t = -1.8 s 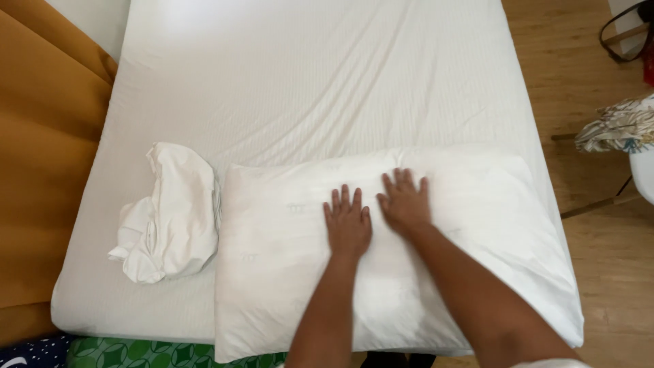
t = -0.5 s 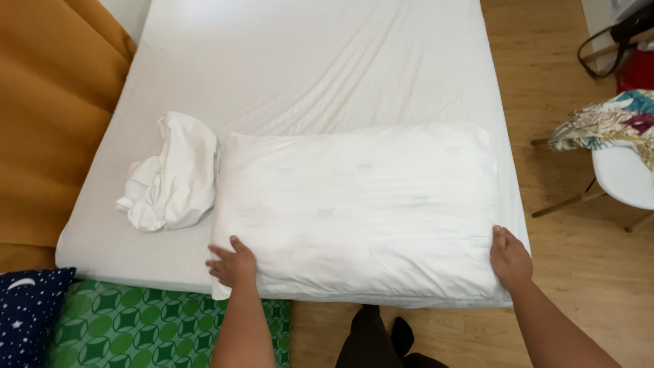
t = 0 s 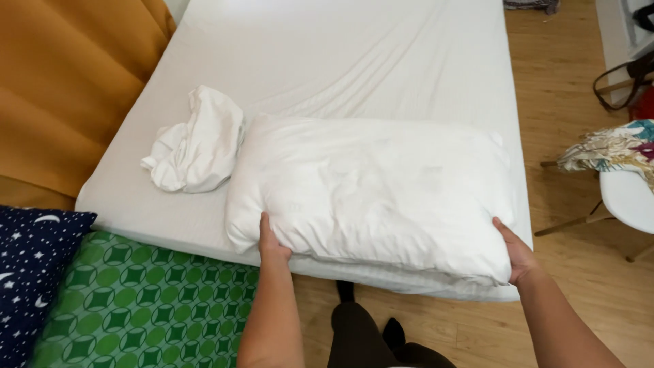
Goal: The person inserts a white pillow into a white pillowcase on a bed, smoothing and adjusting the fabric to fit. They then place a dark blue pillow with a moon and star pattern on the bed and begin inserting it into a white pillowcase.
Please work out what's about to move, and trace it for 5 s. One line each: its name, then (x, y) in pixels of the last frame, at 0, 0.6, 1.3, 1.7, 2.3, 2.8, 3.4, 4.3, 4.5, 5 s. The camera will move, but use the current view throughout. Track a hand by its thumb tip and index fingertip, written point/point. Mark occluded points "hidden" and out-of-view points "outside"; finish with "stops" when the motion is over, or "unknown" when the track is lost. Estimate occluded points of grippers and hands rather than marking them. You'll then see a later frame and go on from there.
white pillow: (373, 194) (289, 115) (169, 104) (157, 113) stops
white pillowcase: (196, 145) (196, 145) (196, 145) (225, 196) (209, 186) (236, 147) (283, 164) stops
left hand: (264, 210)/(278, 218) (165, 120)/(191, 116) (67, 165)/(94, 154) (198, 190)/(202, 196) (175, 195)/(176, 179) (133, 172)/(159, 188) (123, 224)/(96, 221) outside outside outside
right hand: (494, 220)/(476, 230) (413, 124)/(411, 103) (298, 103)/(293, 104) (257, 193)/(258, 197) (202, 175)/(195, 177) (190, 125)/(207, 130) (106, 232)/(110, 215) outside outside outside

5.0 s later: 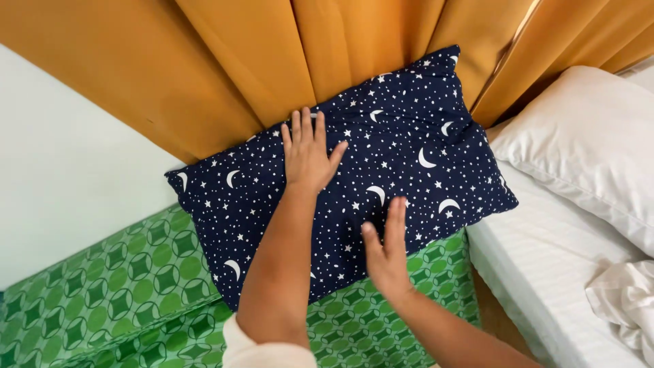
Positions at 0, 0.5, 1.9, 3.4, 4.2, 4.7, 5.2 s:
dark blue moon and star pillow: (345, 179) (343, 185) outside outside outside outside outside
left hand: (346, 143)/(320, 110) (349, 137)/(317, 138) outside outside outside outside outside
right hand: (367, 227)/(396, 199) (378, 219)/(388, 235) outside outside outside outside outside

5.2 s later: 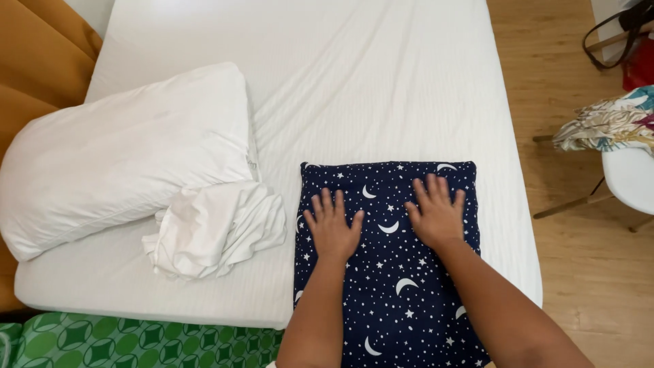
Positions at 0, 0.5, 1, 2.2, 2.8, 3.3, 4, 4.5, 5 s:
white pillowcase: (217, 228) (217, 228) (252, 223) (456, 310) (556, 238) (534, 212) (503, 173) (422, 190) (424, 195)
left hand: (361, 214)/(338, 192) (297, 211)/(271, 194) (202, 179)/(215, 180) outside (418, 263)/(417, 236) unknown
right hand: (406, 206)/(413, 181) (403, 210)/(412, 177) (299, 253)/(313, 213) outside unknown

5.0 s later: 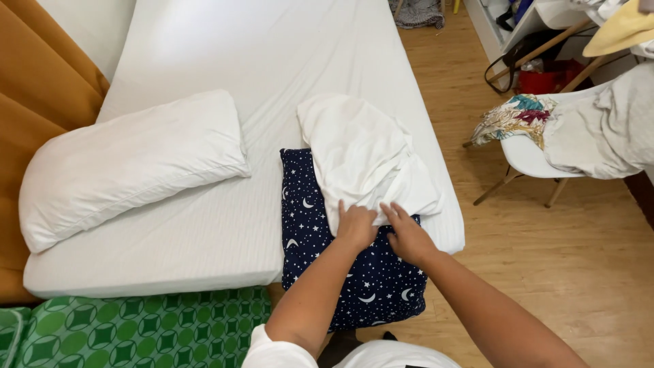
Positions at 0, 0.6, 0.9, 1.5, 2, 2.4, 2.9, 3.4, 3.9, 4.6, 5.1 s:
white pillowcase: (366, 158) (370, 163) (360, 169) (363, 169) (368, 174) (363, 166) (366, 167) (365, 158) (376, 145) (397, 41) (399, 73)
left hand: (373, 228)/(371, 218) (326, 184)/(328, 173) (318, 232)/(322, 211) (358, 226)/(359, 214) (355, 224)/(355, 186) (378, 190)/(378, 186) (379, 156)/(374, 153) (394, 154)/(381, 140) (374, 145)/(375, 144) outside (340, 93)/(340, 84)
right hand: (390, 237)/(381, 209) (438, 162)/(437, 160) (419, 236)/(413, 219) (400, 221)/(395, 204) (403, 220)/(435, 214) (423, 184)/(428, 181) (428, 141)/(411, 144) (398, 152)/(401, 147) (382, 149)/(380, 150) outside outside

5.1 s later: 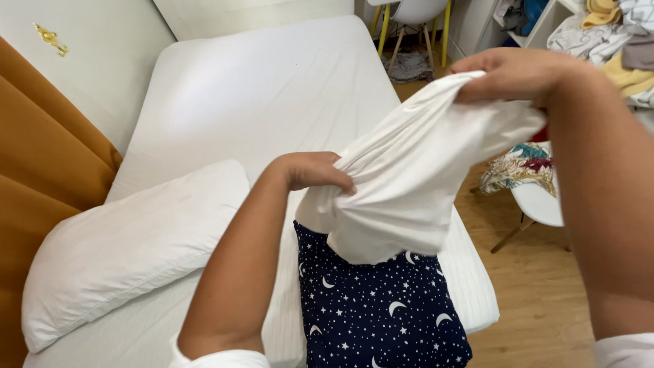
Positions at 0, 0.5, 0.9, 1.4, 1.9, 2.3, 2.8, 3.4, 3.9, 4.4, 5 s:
white pillowcase: (409, 174) (393, 210) (372, 233) (367, 206) (390, 100) (362, 180) (361, 184) stops
dark blue moon and star pillow: (380, 305) (380, 305) (380, 305) (380, 305) (380, 305) (380, 305) (380, 305) (380, 305) (380, 305) (380, 305) (396, 241)
left hand: (349, 193)/(347, 174) (354, 163)/(336, 138) (352, 275)/(314, 255) (326, 240)/(320, 236) (267, 115)/(277, 108) (303, 234)/(312, 229) (407, 213)/(405, 210) (418, 199)/(417, 204) (421, 208)/(414, 212) (411, 211)/(408, 214) (407, 205)/(402, 204)
right hand: (459, 89)/(443, 90) (444, 111)/(441, 105) (426, 239)/(431, 237) (423, 196)/(423, 203) unknown

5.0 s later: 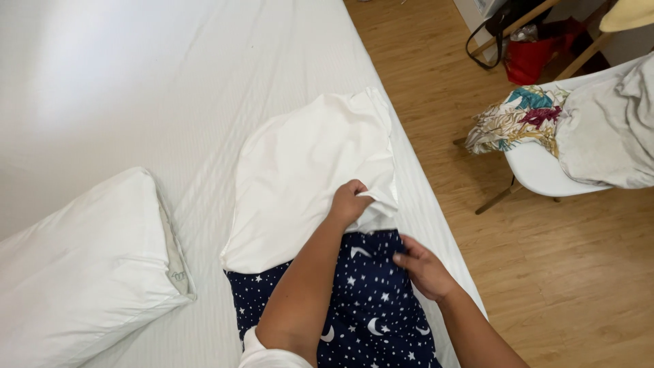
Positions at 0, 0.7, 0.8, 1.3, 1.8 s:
white pillowcase: (312, 179) (312, 169) stops
left hand: (373, 197)/(367, 194) (383, 214)/(381, 211) (383, 219)/(380, 212) (377, 219)/(381, 213) (367, 223)/(370, 216)
right hand: (392, 254)/(384, 237) (392, 228)/(387, 228) (394, 228)/(391, 230) (393, 219)/(393, 215) (386, 219)/(392, 199)

